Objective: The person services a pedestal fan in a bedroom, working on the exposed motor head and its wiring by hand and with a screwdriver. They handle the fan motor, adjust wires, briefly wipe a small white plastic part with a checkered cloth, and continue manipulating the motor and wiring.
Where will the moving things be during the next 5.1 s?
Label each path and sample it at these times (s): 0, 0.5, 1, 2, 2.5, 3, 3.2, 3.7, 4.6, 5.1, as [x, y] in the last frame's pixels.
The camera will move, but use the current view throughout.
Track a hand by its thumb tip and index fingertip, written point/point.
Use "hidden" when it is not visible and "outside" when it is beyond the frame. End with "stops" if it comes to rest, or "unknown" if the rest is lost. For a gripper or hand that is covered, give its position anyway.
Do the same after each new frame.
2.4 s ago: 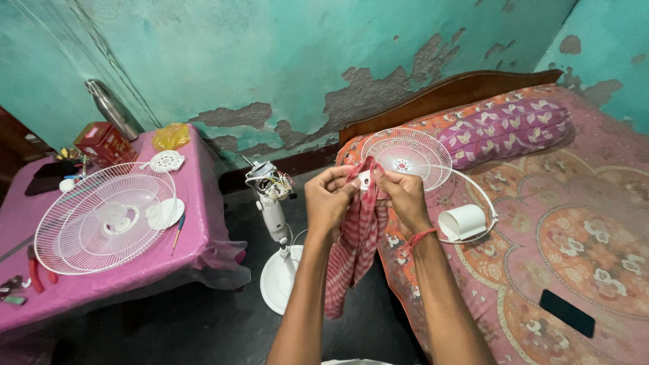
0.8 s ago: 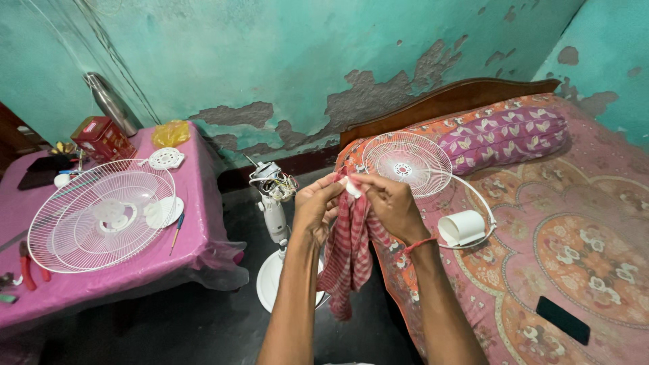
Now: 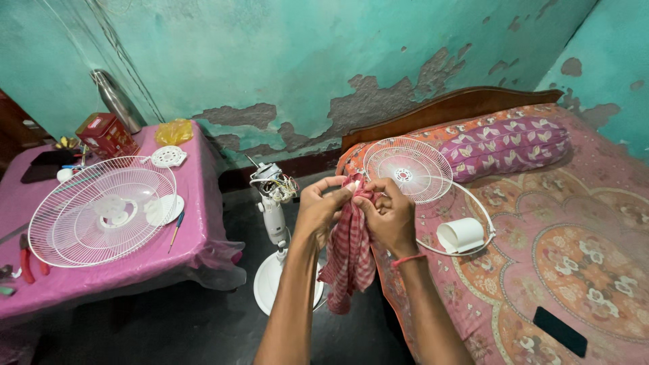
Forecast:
red checkered cloth: [350, 243] [356, 250] [334, 248] outside hidden hidden hidden hidden hidden outside
small white plastic part: [354, 185] [361, 190] [336, 198] outside hidden hidden hidden hidden hidden hidden
left hand: [352, 189]/[348, 181] [356, 185]/[349, 180] [309, 205]/[319, 193] outside unknown
right hand: [358, 198]/[369, 191] [378, 186]/[365, 180] [344, 187]/[328, 187] outside unknown

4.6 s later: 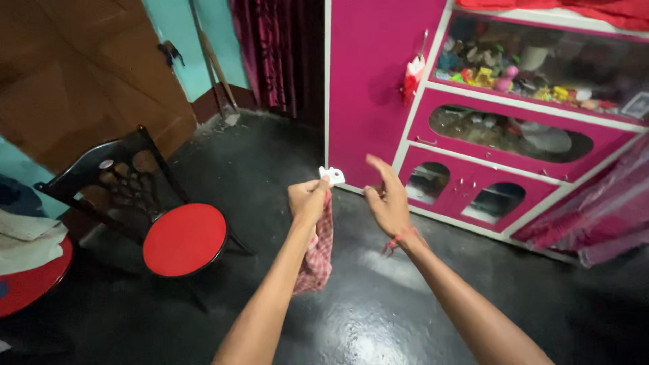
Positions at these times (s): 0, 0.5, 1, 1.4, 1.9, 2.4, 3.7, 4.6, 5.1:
red checkered cloth: [317, 253] [404, 284] outside outside outside outside outside outside outside
small white plastic part: [332, 176] [440, 227] outside outside outside outside outside outside outside
left hand: [327, 176]/[331, 184] [434, 228]/[432, 238] outside outside outside outside outside outside outside
right hand: [367, 192]/[366, 167] [441, 264]/[435, 268] outside outside outside outside outside outside outside

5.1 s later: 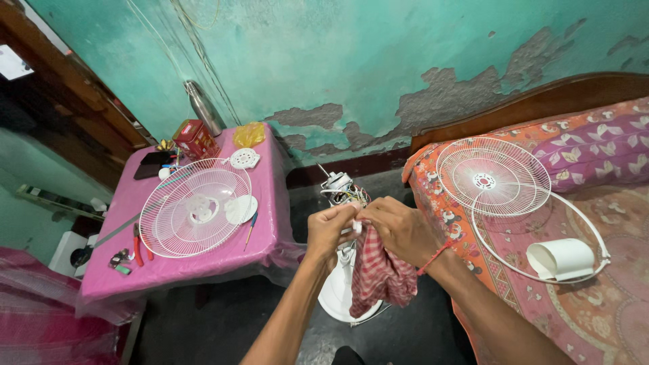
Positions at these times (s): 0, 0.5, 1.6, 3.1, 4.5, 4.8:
red checkered cloth: [379, 269] [382, 272] [391, 275] [398, 274] [385, 268] [388, 290]
small white plastic part: [357, 225] [359, 212] [373, 217] [371, 236] [350, 232] [356, 237]
left hand: [354, 208]/[360, 208] [354, 203]/[358, 206] [376, 227]/[367, 199] [378, 247]/[363, 191] [358, 242]/[322, 202] [356, 242]/[338, 233]
right hand: [373, 219]/[361, 215] [374, 227]/[366, 220] [384, 218]/[383, 210] [389, 218]/[388, 212] [393, 217]/[392, 212] [372, 258]/[374, 247]

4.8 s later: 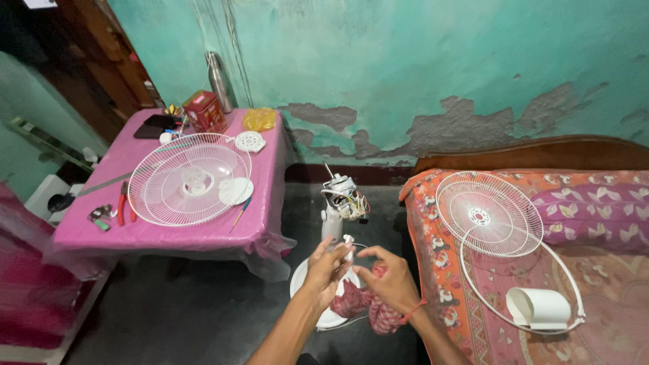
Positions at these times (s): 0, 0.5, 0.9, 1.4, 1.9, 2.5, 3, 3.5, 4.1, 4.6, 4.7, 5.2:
red checkered cloth: [369, 302] [368, 318] [351, 298] [343, 289] [334, 279] [289, 235] [161, 194] stops
small white plastic part: [348, 243] [350, 247] [263, 250] [229, 245] [231, 232] [223, 223] stops
left hand: [346, 248]/[329, 235] [337, 245]/[338, 237] [259, 242]/[263, 240] [228, 236]/[237, 248] [241, 240]/[243, 250] [281, 233]/[291, 229] [130, 176]/[146, 170] [221, 203]/[227, 197] [290, 248]/[295, 244] [271, 269]/[273, 262] [258, 263]/[259, 258] [254, 243]/[244, 240]
right hand: [359, 267]/[363, 256] [355, 255]/[363, 247] [356, 253]/[350, 257] [364, 243]/[360, 248] [359, 256]/[357, 262] [304, 206]/[311, 194] [213, 231]/[222, 207] [319, 258]/[323, 249] [374, 282]/[372, 277] [367, 269]/[360, 265] [356, 268]/[349, 264] [379, 292]/[378, 288]

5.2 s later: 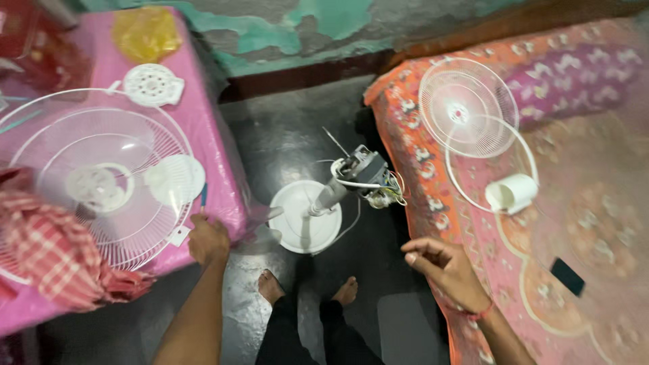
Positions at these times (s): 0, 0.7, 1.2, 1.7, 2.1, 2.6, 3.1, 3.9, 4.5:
blue-handled screwdriver: [203, 206] [310, 221] [422, 237] [424, 213] [417, 211] stops
left hand: [217, 218]/[202, 217] [231, 225]/[228, 222] [383, 241]/[381, 228] [332, 201]/[336, 190] [325, 196]/[328, 183] [321, 195]/[324, 183] [320, 198]/[322, 186] stops
right hand: [410, 259]/[404, 252] [429, 233]/[425, 225] [410, 246]/[407, 231] [412, 223]/[412, 211] [405, 218]/[406, 207] stops

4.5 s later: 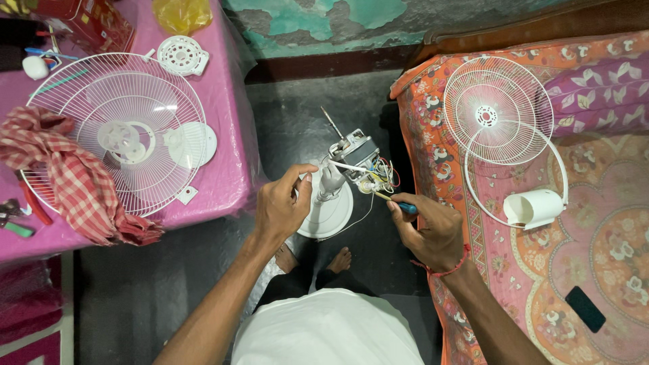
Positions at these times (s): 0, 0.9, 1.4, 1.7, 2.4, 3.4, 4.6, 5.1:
blue-handled screwdriver: [394, 202] [395, 202] [397, 202] [395, 201] [393, 209] [393, 202] [406, 172] [408, 169]
left hand: [309, 178]/[314, 167] [308, 180]/[312, 169] [309, 181]/[313, 170] [309, 182]/[313, 172] [360, 221]/[358, 206] [336, 210]/[342, 197] [334, 204]/[342, 190] [333, 204]/[339, 190]
right hand: [390, 205]/[395, 198] [392, 205]/[396, 197] [392, 205]/[396, 197] [391, 204]/[396, 197] [402, 208]/[398, 203] [392, 206]/[397, 198] [409, 164]/[407, 166] [412, 159]/[410, 162]

